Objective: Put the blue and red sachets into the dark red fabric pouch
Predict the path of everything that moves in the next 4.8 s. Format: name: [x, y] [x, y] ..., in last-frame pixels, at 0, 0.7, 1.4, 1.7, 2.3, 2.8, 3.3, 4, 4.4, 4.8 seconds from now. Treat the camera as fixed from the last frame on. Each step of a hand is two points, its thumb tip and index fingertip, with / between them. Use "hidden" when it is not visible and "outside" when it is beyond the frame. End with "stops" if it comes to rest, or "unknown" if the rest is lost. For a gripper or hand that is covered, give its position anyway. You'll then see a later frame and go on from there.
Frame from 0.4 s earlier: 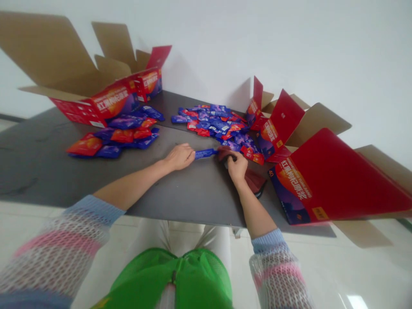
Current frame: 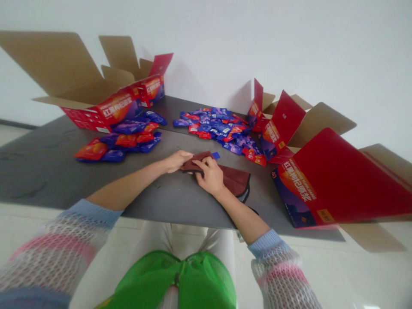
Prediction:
dark red fabric pouch: [223, 175] [228, 174] [241, 178] [231, 180] [243, 176] [230, 174] [233, 172] [251, 175] stops
blue sachet: [213, 156] [194, 167] [199, 168] [197, 167] [200, 165] [197, 167] [193, 170] [136, 125] hidden hidden
left hand: [198, 157]/[197, 161] [195, 165]/[195, 166] [195, 164]/[197, 166] [196, 163]/[199, 164] [193, 163]/[195, 167] [194, 166]/[198, 167] [194, 166]/[196, 168] [133, 127]/[136, 126] [130, 125]/[133, 125] [138, 127]/[136, 128]
right hand: [199, 171]/[195, 161] [211, 162]/[206, 158] [220, 165]/[216, 161] [213, 166]/[209, 162] [221, 158]/[220, 154] [207, 175]/[198, 169] [208, 171]/[201, 165] [224, 161]/[224, 157] stops

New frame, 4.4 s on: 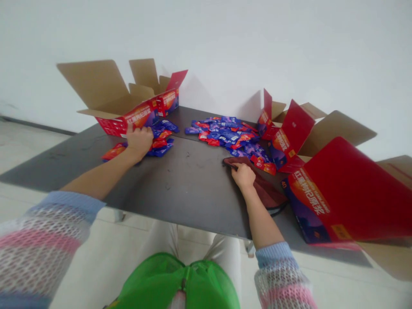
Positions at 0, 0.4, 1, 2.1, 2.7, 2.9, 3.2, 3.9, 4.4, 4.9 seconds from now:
dark red fabric pouch: [259, 183] [258, 184] [258, 181] [238, 179] [243, 180] [240, 182] [232, 180] [247, 184] [238, 184] [251, 184]
blue sachet: [192, 131] [192, 131] [192, 129] [209, 176] [209, 173] [207, 174] [209, 174] [212, 173] [206, 175] [213, 171]
left hand: [149, 133]/[151, 132] [155, 134]/[153, 135] [194, 136]/[193, 130] [213, 174]/[214, 173] [206, 171]/[211, 170] [206, 171]/[211, 169] [205, 173]/[211, 170] [210, 172]/[213, 171] stops
right hand: [233, 168]/[233, 164] [233, 169]/[232, 165] [234, 168]/[232, 165] [215, 170]/[213, 168] [222, 171]/[215, 160] [218, 171]/[213, 159] [216, 181]/[203, 178] [226, 168]/[219, 158] [211, 178]/[207, 177] [236, 161]/[232, 161]

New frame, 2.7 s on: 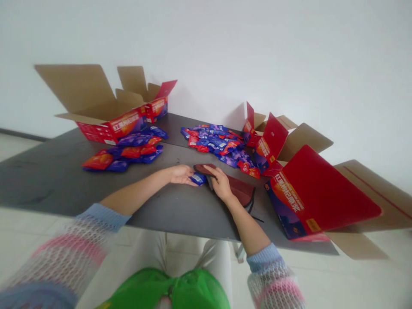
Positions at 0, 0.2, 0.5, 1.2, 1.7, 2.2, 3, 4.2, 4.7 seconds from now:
dark red fabric pouch: [230, 185] [228, 186] [221, 185] [234, 188] [226, 188] [238, 188] [243, 190] [229, 181] [227, 184]
right hand: [211, 176]/[204, 166] [207, 176]/[202, 165] [206, 187]/[193, 184] [214, 173]/[208, 164] [201, 184]/[196, 183] [224, 166]/[220, 166] [220, 170]/[223, 170] [240, 162]/[225, 161] [202, 177]/[202, 168]

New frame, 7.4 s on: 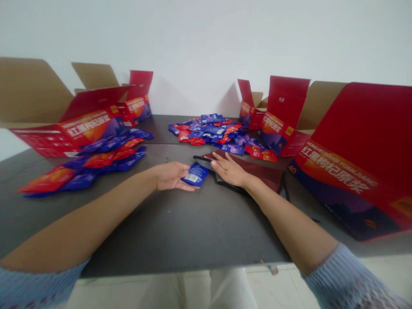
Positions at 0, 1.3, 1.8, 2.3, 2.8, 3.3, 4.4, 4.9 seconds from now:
dark red fabric pouch: hidden [236, 184] [244, 178] [245, 178] [232, 181] [236, 180] [238, 181] [233, 182]
blue sachet: [195, 175] [195, 188] [193, 179] [194, 178] [191, 185] [194, 183] [193, 181] [190, 184]

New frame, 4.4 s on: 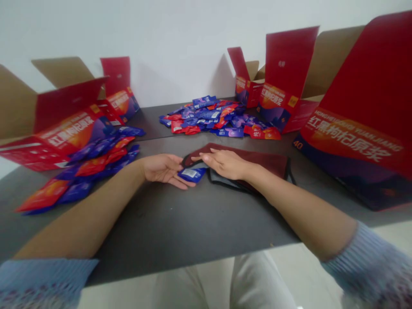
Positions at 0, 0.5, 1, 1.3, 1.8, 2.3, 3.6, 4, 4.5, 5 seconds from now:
dark red fabric pouch: [239, 167] [234, 169] [247, 165] [246, 163] [238, 166] [256, 156] [248, 159] [232, 164] [245, 159] [235, 165]
blue sachet: [192, 173] [190, 177] [193, 171] [192, 170] [191, 172] [194, 165] [192, 163] [191, 168] [191, 163] [192, 163]
left hand: [187, 170]/[196, 169] [186, 169]/[196, 164] [188, 167]/[197, 166] [187, 168]/[195, 167] [189, 168]/[197, 166] [188, 167]/[198, 165] [189, 173]/[198, 162] stops
right hand: [200, 158]/[194, 160] [194, 171]/[181, 171] [204, 152]/[207, 160] [203, 158]/[196, 159] [200, 162]/[190, 162] [210, 148]/[209, 148] [208, 159]/[199, 152] [195, 170]/[181, 166] [204, 161]/[195, 153] [196, 174]/[181, 169]

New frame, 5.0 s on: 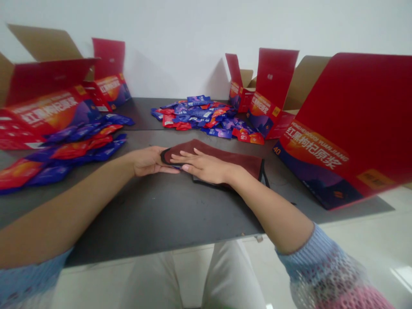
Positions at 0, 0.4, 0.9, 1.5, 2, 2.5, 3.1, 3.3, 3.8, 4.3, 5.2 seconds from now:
dark red fabric pouch: [219, 162] [233, 159] [227, 161] [241, 159] [227, 157] [224, 163] [227, 164] [229, 165] [242, 158] [223, 160] [245, 157]
blue sachet: [179, 157] [180, 157] [177, 161] [177, 151] [193, 151] [178, 165] [192, 159] [182, 162] [191, 158] stops
left hand: [175, 166]/[184, 155] [174, 167]/[184, 153] [175, 166]/[183, 151] [171, 161]/[177, 151] [172, 160]/[182, 152] [182, 176]/[186, 175] [180, 177]/[188, 166] [182, 176]/[187, 172] [180, 176]/[188, 166] [183, 177]/[185, 177] [178, 170]/[179, 174]
right hand: [181, 168]/[167, 162] [193, 152]/[187, 147] [186, 155]/[177, 146] [205, 143]/[202, 144] [227, 118]/[218, 135] [180, 164]/[173, 160] unknown

